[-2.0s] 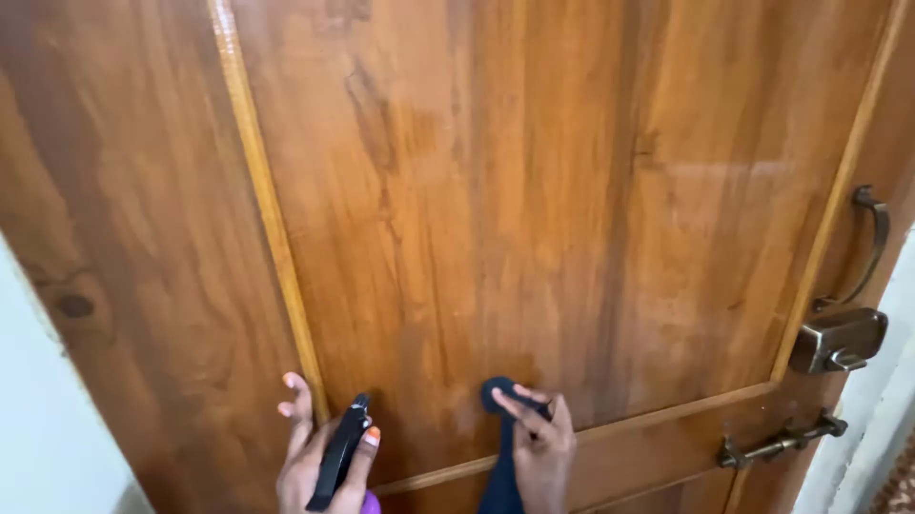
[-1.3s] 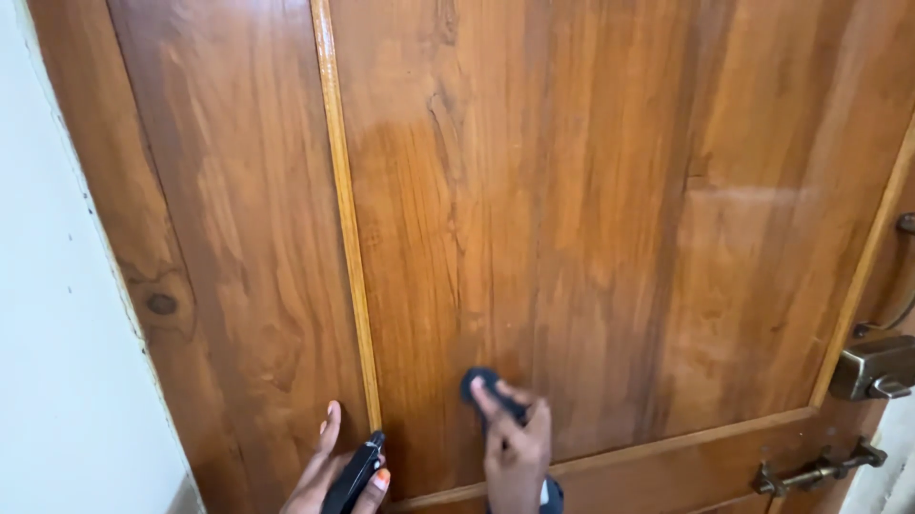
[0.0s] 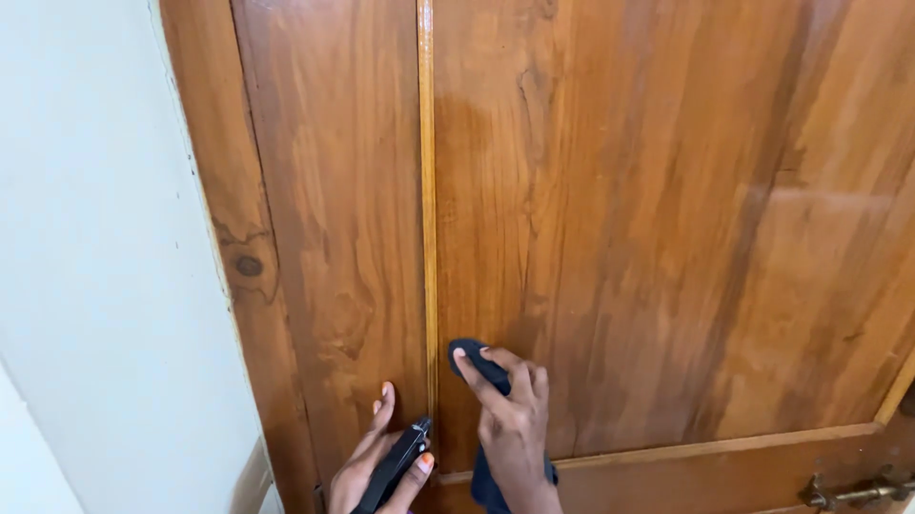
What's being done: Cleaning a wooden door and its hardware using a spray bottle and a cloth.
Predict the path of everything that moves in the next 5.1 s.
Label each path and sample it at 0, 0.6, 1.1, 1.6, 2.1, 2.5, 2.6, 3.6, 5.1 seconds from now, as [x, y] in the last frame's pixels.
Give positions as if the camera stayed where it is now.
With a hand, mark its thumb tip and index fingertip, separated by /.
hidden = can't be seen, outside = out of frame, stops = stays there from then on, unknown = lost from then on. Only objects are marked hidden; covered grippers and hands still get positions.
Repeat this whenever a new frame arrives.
purple spray bottle with black trigger head: [392, 470] [390, 473] [396, 458] [408, 450] [454, 447] [484, 466] [517, 476] hidden hidden
dark navy cloth: [483, 400] [472, 448] [565, 348] [596, 427] [606, 370] [667, 433] [740, 364] [727, 407] [820, 435]
left hand: [423, 459]/[415, 439] [425, 457]/[418, 440] [421, 454]/[412, 439] [427, 456]/[403, 420] [473, 451]/[458, 416] [476, 455]/[484, 435] [526, 467]/[522, 446] unknown
right hand: [496, 398]/[467, 356] [485, 465]/[453, 441] [582, 348]/[547, 319] [620, 402]/[607, 373] [632, 397]/[596, 358] [676, 399]/[662, 376] [746, 324]/[714, 295] [740, 410]/[717, 373] [837, 407]/[842, 378]

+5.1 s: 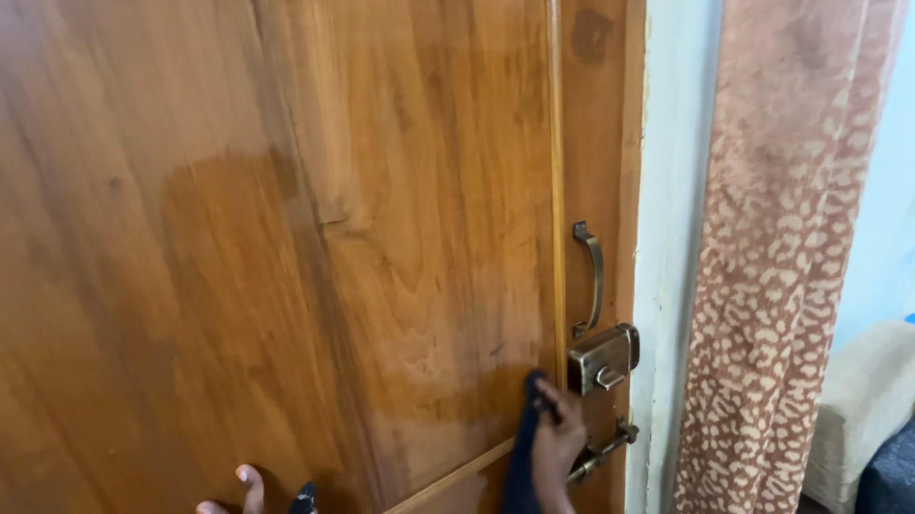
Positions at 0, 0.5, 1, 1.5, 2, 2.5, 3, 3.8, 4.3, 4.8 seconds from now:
dark navy cloth: [525, 443] [537, 427] [543, 480] [503, 500] [528, 495] [502, 444] [542, 447] [489, 424] [430, 478] outside
right hand: [535, 408]/[530, 382] [554, 375]/[557, 346] [559, 431]/[564, 403] [518, 438]/[513, 439] [545, 425]/[553, 409] [503, 427]/[510, 411] [555, 379]/[564, 358] [487, 408]/[484, 388] [444, 452]/[438, 426] [412, 471]/[401, 443]

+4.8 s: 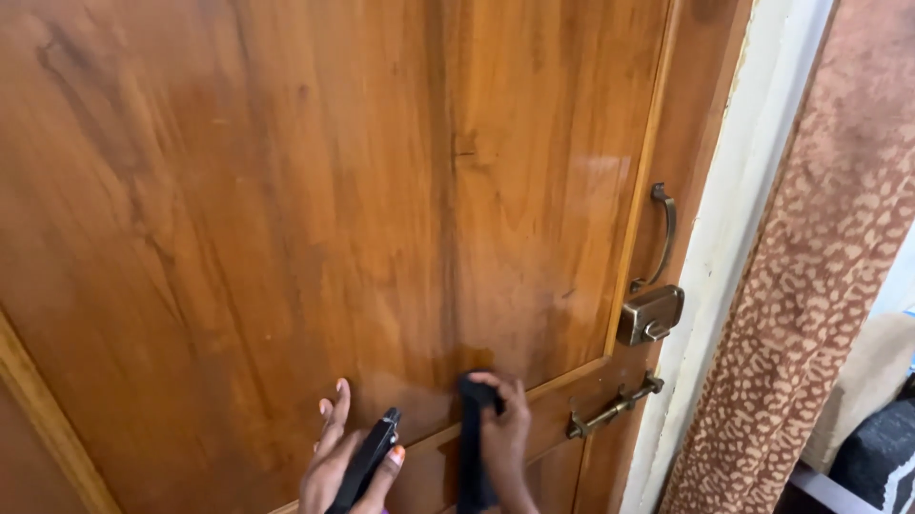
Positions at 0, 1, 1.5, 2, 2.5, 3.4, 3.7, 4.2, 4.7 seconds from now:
purple spray bottle with black trigger head: [366, 463] [317, 486] [306, 490] [288, 492] [255, 503] outside outside outside outside
dark navy cloth: [473, 440] [535, 418] [487, 448] [438, 460] [446, 474] [393, 438] [356, 459] [319, 444] [232, 460]
left hand: [396, 457]/[388, 441] [350, 482]/[346, 476] [336, 485]/[333, 474] [319, 492]/[316, 482] unknown
right hand: [484, 397]/[478, 372] [545, 380]/[566, 367] [499, 401]/[523, 386] [442, 428]/[471, 406] [463, 428]/[481, 409] [405, 423]/[398, 394] [366, 444]/[350, 415] [337, 438]/[316, 401] [274, 482]/[230, 445]

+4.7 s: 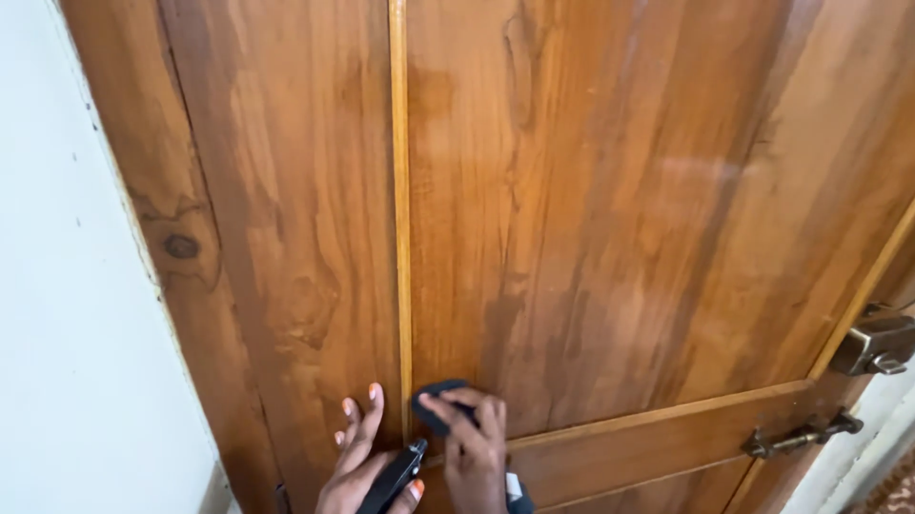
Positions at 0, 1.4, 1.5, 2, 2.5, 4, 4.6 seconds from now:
purple spray bottle with black trigger head: [392, 480] [371, 488] [373, 485] [373, 487] [379, 482] stops
dark navy cloth: [443, 408] [446, 437] [435, 432] [527, 458] [599, 474] [562, 458] [494, 444]
right hand: [474, 437]/[447, 394] [463, 465]/[435, 438] [447, 466]/[423, 440] [548, 454]/[516, 430] [620, 432]/[619, 415] [566, 415]/[573, 403] [500, 432]/[501, 420]

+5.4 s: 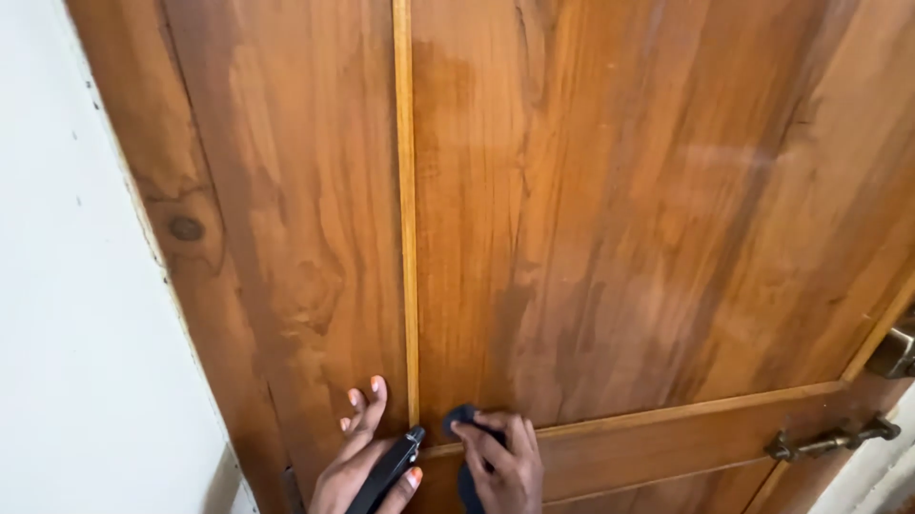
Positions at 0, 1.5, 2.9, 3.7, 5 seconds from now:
purple spray bottle with black trigger head: [385, 474] [455, 496] [545, 478] [494, 499] outside
dark navy cloth: [466, 443] [631, 454] [791, 498] [723, 494] [562, 505]
left hand: [411, 470]/[408, 445] [487, 487]/[471, 460] [574, 482]/[553, 459] [524, 508]/[504, 478] outside
right hand: [463, 437]/[451, 419] [628, 441]/[610, 420] [800, 421]/[795, 396] [745, 429]/[741, 408] [553, 467]/[557, 442]

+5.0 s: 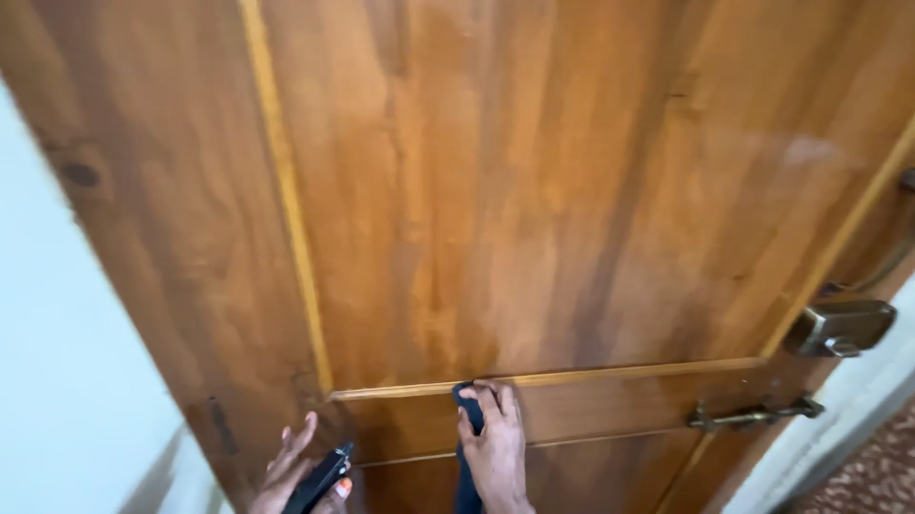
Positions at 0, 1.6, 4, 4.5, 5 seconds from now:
purple spray bottle with black trigger head: [317, 483] [268, 435] hidden [85, 213] outside
dark navy cloth: [467, 443] [313, 391] [141, 97] [176, 131] [157, 124]
left hand: [344, 482]/[334, 466] [286, 442]/[285, 416] unknown
right hand: [465, 410]/[471, 388] [323, 374]/[321, 350] outside outside outside

